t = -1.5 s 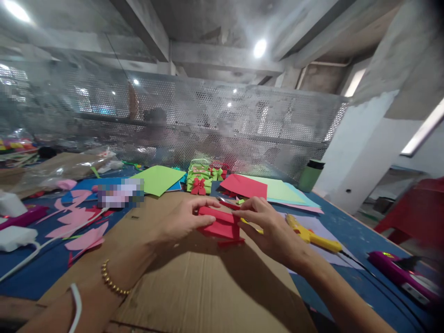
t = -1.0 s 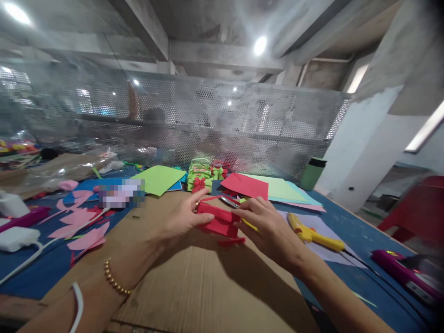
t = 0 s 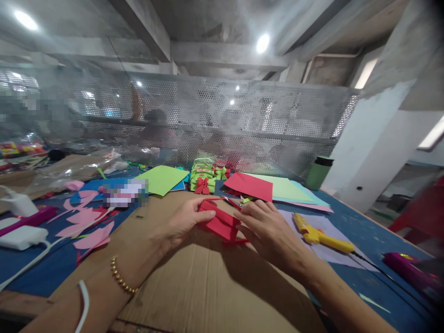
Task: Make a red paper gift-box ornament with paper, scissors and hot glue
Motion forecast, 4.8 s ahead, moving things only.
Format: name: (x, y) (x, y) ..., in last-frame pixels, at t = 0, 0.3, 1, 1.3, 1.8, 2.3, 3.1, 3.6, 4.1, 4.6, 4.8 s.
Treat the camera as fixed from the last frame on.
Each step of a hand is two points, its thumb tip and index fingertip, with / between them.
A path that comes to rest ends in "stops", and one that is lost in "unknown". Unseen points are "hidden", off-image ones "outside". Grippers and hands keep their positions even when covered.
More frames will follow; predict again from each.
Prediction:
red paper gift box: (219, 221) (220, 222) (219, 213) (221, 224) (220, 224) (214, 208) (206, 189) (207, 189) (202, 192) (216, 211) (220, 216)
left hand: (220, 214)/(220, 200) (221, 214)/(221, 201) (217, 210)/(220, 198) (219, 221)/(224, 209) (215, 222)/(218, 210) (210, 206)/(211, 198) (215, 219)/(220, 216) (199, 206)/(197, 195) unknown
right hand: (241, 227)/(236, 228) (243, 225)/(227, 222) (252, 204)/(241, 199) (233, 213)/(237, 224) (219, 207)/(224, 214) (222, 195)/(222, 195) (208, 176)/(210, 174) (204, 177)/(205, 174) (206, 178)/(207, 181) (221, 200)/(216, 189) (225, 205)/(219, 193)

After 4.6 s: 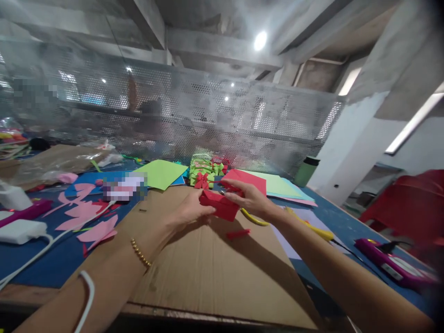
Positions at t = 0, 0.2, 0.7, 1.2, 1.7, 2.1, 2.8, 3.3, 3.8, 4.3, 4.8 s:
red paper gift box: (220, 204) (224, 209) (225, 217) (227, 219) (228, 219) (228, 220) (227, 212) (227, 216) (226, 212) stops
left hand: (217, 210)/(217, 197) (222, 215)/(221, 202) (223, 219)/(219, 200) (226, 220)/(226, 209) (225, 221)/(226, 209) (226, 216)/(227, 209) (226, 211)/(227, 204) (226, 204)/(227, 206) (223, 200)/(223, 202) stops
right hand: (225, 194)/(219, 184) (229, 199)/(222, 188) (229, 209)/(225, 188) (232, 212)/(227, 208) (232, 212)/(231, 211) (232, 209)/(228, 208) (229, 223)/(221, 200) (230, 225)/(220, 199) (241, 202)/(234, 203) (236, 207)/(230, 204) (235, 208)/(225, 203)

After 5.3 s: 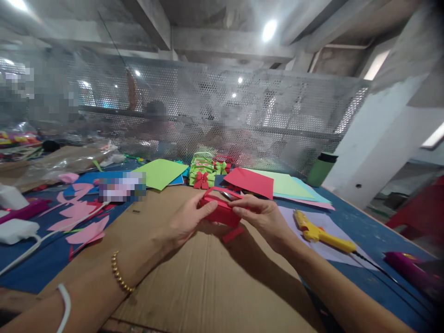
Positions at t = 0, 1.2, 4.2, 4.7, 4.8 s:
red paper gift box: (221, 211) (218, 204) (202, 196) (201, 188) (201, 186)
left hand: (222, 201)/(223, 196) (213, 194)/(215, 191) (199, 186)/(201, 184) unknown
right hand: (233, 209)/(228, 206) (232, 204)/(226, 208) (233, 208)/(226, 202) (218, 208)/(218, 202) (219, 205)/(219, 200)

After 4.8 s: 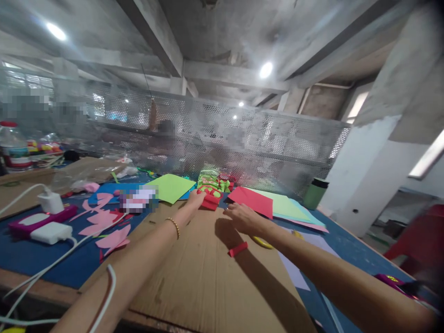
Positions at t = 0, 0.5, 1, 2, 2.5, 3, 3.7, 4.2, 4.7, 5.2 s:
yellow hot glue gun: (298, 235) (298, 235) (298, 235) (298, 235) (298, 235) (298, 235) (298, 235) (298, 235) (309, 250) (314, 249)
pink paper bow cutout: (114, 239) (114, 239) (114, 239) (114, 239) (114, 239) (130, 229) (253, 254) (239, 247) (229, 236) (236, 244)
left hand: (207, 191)/(204, 191) (204, 192)/(200, 191) (202, 187)/(197, 184) (113, 217)/(113, 225) (120, 229)/(113, 238) (128, 231)/(127, 234) (228, 247)/(244, 235) (241, 247)/(237, 248) (233, 236)/(226, 241) (234, 244)/(230, 249)
right hand: (224, 221)/(225, 217) (215, 209)/(215, 201) (223, 207)/(220, 203) unknown

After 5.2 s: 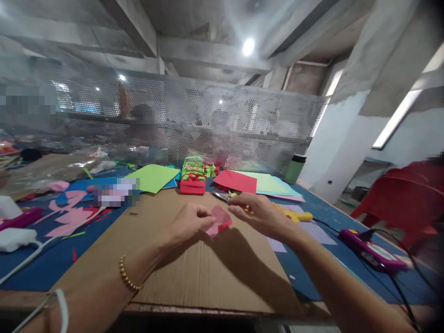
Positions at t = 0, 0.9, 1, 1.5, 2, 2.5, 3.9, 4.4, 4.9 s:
pink paper bow cutout: (218, 220) (222, 218) (221, 219) (218, 222) (216, 204) (219, 202) (213, 206) (217, 213) (219, 214)
left hand: (218, 221)/(214, 227) (217, 222)/(216, 232) (217, 221)/(216, 233) (219, 225)/(216, 236) (211, 209)/(207, 218) (212, 206)/(207, 216) (214, 205)/(209, 216) (217, 212)/(211, 220) (215, 215)/(217, 216)
right hand: (233, 206)/(232, 211) (223, 210)/(230, 220) (222, 210)/(229, 221) (220, 214)/(226, 223) (220, 203)/(220, 216) (217, 223)/(217, 226) (210, 213)/(218, 227) (214, 209)/(220, 219) (216, 208)/(219, 219)

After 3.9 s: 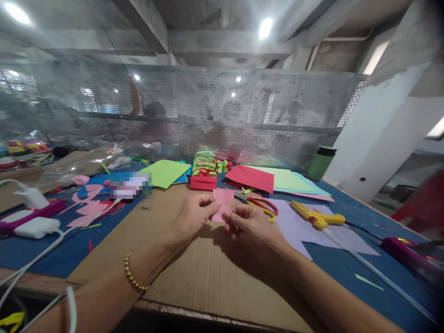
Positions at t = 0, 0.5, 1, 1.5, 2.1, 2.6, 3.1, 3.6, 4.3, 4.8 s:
pink paper bow cutout: (222, 205) (226, 213) (225, 214) (206, 190) (195, 175) (187, 167) (203, 179) stops
scissors with red and yellow handles: (256, 204) (256, 204) (256, 204) (248, 202) (253, 194) (244, 215) stops
left hand: (225, 203)/(220, 214) (228, 211)/(222, 220) (226, 213)/(228, 214) (207, 191)/(207, 194) (195, 178)/(195, 181) (189, 168)/(189, 173) (206, 179)/(207, 182) (205, 180)/(207, 182) (205, 180)/(208, 179) (205, 180)/(207, 183)
right hand: (220, 212)/(229, 228) (225, 207)/(232, 219) (228, 207)/(230, 218) (260, 204)/(252, 202) (250, 199)/(245, 188) (237, 225)/(232, 210) (230, 227)/(229, 215) (230, 223)/(232, 219) (230, 225)/(231, 217) (231, 225)/(230, 216)

